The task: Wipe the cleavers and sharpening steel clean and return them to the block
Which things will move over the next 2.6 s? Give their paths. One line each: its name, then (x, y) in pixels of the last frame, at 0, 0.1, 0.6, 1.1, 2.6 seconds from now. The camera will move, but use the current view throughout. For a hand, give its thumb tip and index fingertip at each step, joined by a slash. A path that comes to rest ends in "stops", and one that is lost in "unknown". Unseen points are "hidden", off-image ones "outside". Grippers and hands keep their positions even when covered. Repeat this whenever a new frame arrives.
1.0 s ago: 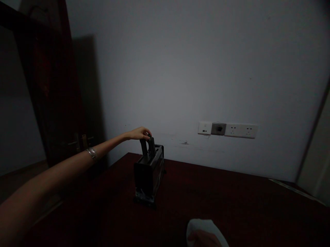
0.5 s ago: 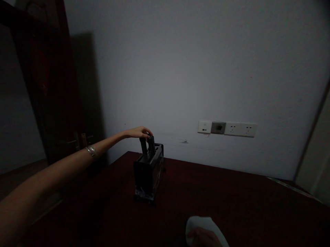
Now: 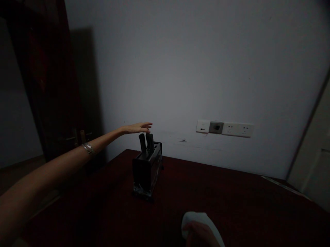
black and white wiping cloth: (201, 226) (202, 226) (203, 231) (200, 229) outside
left hand: (150, 132)/(153, 124) (151, 127)/(155, 120) (203, 183)/(208, 181) (210, 223)/(214, 213) outside
right hand: (192, 222)/(183, 230) (193, 220)/(184, 228) (215, 206)/(209, 212) (225, 246)/(226, 242) outside

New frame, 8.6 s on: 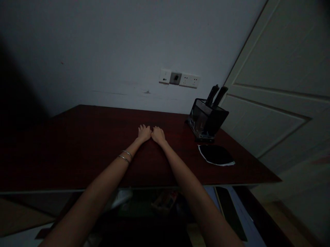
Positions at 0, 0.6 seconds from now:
right hand: (152, 131)/(152, 130) (160, 140)/(156, 133)

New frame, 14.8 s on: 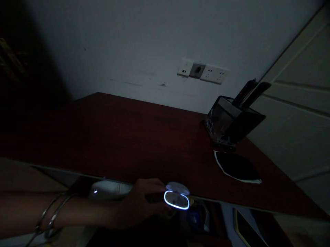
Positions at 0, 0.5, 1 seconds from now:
earbud case with glowing rim: (177, 198) (173, 195) (159, 190)
left hand: (171, 208)/(173, 199) (167, 206)/(168, 193) (156, 200)/(158, 191)

